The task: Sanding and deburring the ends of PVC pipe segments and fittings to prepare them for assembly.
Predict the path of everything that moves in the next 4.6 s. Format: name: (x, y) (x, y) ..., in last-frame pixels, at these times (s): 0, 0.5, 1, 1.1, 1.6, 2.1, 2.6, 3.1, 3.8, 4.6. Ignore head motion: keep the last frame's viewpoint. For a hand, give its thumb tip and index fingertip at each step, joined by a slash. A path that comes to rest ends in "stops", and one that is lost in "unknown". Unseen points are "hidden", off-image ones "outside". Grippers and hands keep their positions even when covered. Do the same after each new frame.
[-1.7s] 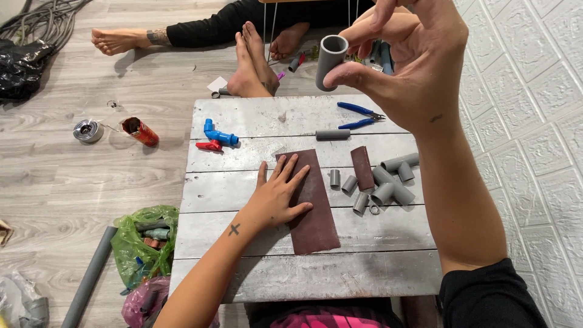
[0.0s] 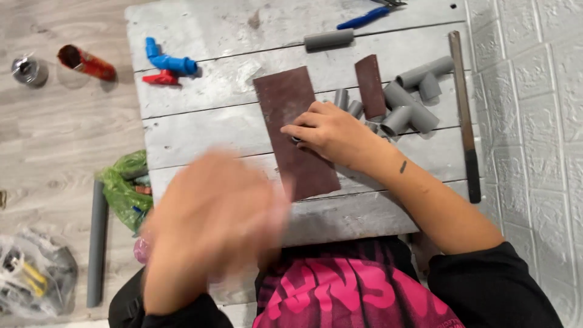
short gray PVC pipe segment: (297, 138) (292, 139) (289, 140) (289, 140) (294, 131) (286, 135) (294, 134) (289, 133) (292, 132) (278, 151)
right hand: (301, 145)/(287, 133) (293, 145)/(279, 131) (292, 146)/(280, 133) (295, 145)/(279, 131) (296, 137)/(284, 125) (285, 135)/(276, 120) (285, 138)/(281, 123) (283, 132)/(283, 124) (283, 134)/(283, 127) (274, 144)/(273, 139)

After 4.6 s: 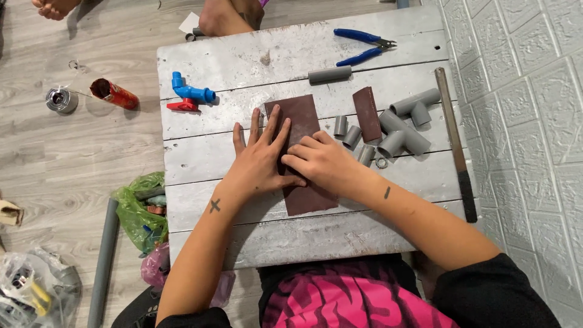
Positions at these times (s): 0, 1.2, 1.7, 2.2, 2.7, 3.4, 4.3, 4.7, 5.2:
short gray PVC pipe segment: (291, 165) (307, 147) (291, 151) (309, 146) (296, 155) (305, 144) (297, 158) (300, 145) (310, 164)
right hand: (289, 158)/(288, 154) (298, 151)/(299, 142) (288, 149)/(287, 143) (298, 148)/(297, 141) (294, 152)/(292, 145) (300, 142)/(296, 137) (294, 155)/(291, 147) (297, 146)/(291, 133) (305, 177)/(304, 158)

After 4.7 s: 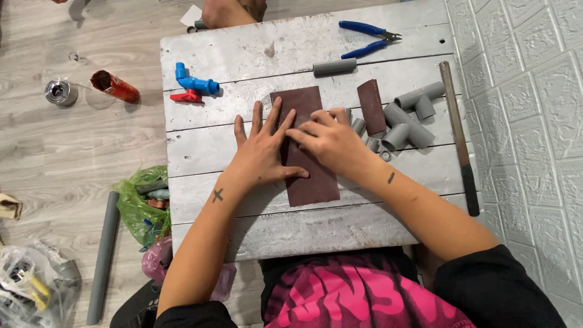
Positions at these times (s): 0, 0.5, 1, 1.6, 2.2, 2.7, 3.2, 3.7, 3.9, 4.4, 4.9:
short gray PVC pipe segment: (300, 143) (310, 160) (344, 225) (316, 139) (312, 149) (314, 154) (314, 149) (317, 142) (336, 119) (334, 124) (333, 123)
large maroon sandpaper sheet: (305, 147) (307, 150) (307, 150) (304, 144) (304, 144) (304, 144) (304, 144) (304, 144) (305, 143) (283, 143) (285, 144)
left hand: (307, 179)/(292, 114) (308, 175)/(295, 110) (302, 155)/(293, 109) (295, 144)/(291, 126) (306, 148)/(309, 143) (305, 149)/(306, 138) (309, 151)/(307, 133) (304, 144)/(306, 122) (307, 152)/(303, 116) (284, 152)/(270, 130) (290, 154)/(272, 130)
right hand: (296, 144)/(290, 131) (304, 174)/(304, 154) (339, 239)/(349, 216) (319, 140)/(309, 131) (311, 162)/(306, 147) (314, 163)/(306, 152) (315, 160)/(306, 138) (314, 154)/(313, 132) (326, 127)/(328, 109) (336, 131)/(327, 108) (327, 134)/(325, 113)

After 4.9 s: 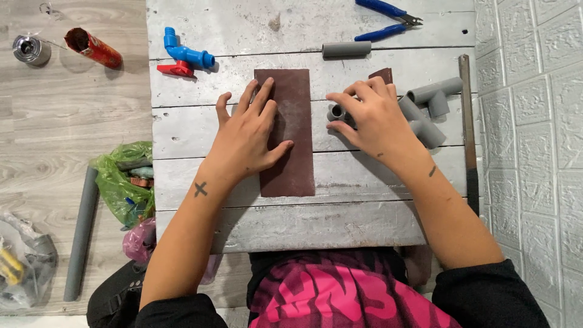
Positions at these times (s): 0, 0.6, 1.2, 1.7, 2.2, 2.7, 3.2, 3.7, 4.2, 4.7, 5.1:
short gray PVC pipe segment: (338, 112) (308, 129) (307, 133) (303, 143) (312, 125) (305, 141) (301, 134) (316, 122) (305, 133) (302, 127) (302, 127)
large maroon sandpaper sheet: (284, 133) (305, 136) (306, 142) (303, 140) (303, 140) (304, 139) stops
left hand: (288, 143)/(270, 115) (307, 145)/(288, 90) (311, 157)/(292, 95) (307, 156)/(291, 93) (309, 157)/(291, 94) (306, 156)/(292, 93) (307, 164)/(292, 93) (308, 164)/(294, 92) (309, 140)/(310, 117) (303, 141)/(304, 119) (303, 141)/(305, 120)
right hand: (330, 124)/(330, 100) (316, 132)/(301, 119) (305, 136)/(301, 128) (300, 141)/(299, 133) (307, 131)/(300, 112) (298, 141)/(299, 130) (297, 133)/(297, 124) (305, 120)/(307, 113) (310, 134)/(313, 124) (377, 49)/outside (378, 40)/outside

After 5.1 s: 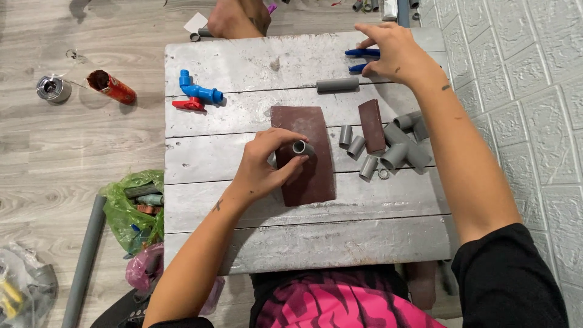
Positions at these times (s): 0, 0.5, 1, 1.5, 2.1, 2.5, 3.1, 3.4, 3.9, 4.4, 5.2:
short gray PVC pipe segment: (302, 149) (303, 149) (309, 157) (317, 161) (316, 158) (314, 162) (312, 166) (315, 160) (315, 158) (318, 158) (311, 149)
left hand: (303, 161)/(305, 143) (305, 162)/(305, 142) (311, 166)/(303, 147) (309, 179)/(306, 126) (312, 185)/(305, 130) (309, 183)/(303, 130) (305, 182)/(303, 129) (308, 182)/(304, 130) stops
right hand: (367, 78)/(357, 24) (365, 66)/(368, 55) (309, 164)/(307, 144) (314, 162)/(312, 150) (316, 166)/(312, 151) (312, 168)/(313, 152) (309, 174)/(312, 159) (311, 170)/(316, 156) (312, 167)/(318, 155) (314, 167)/(319, 154) (313, 160)/(314, 146)

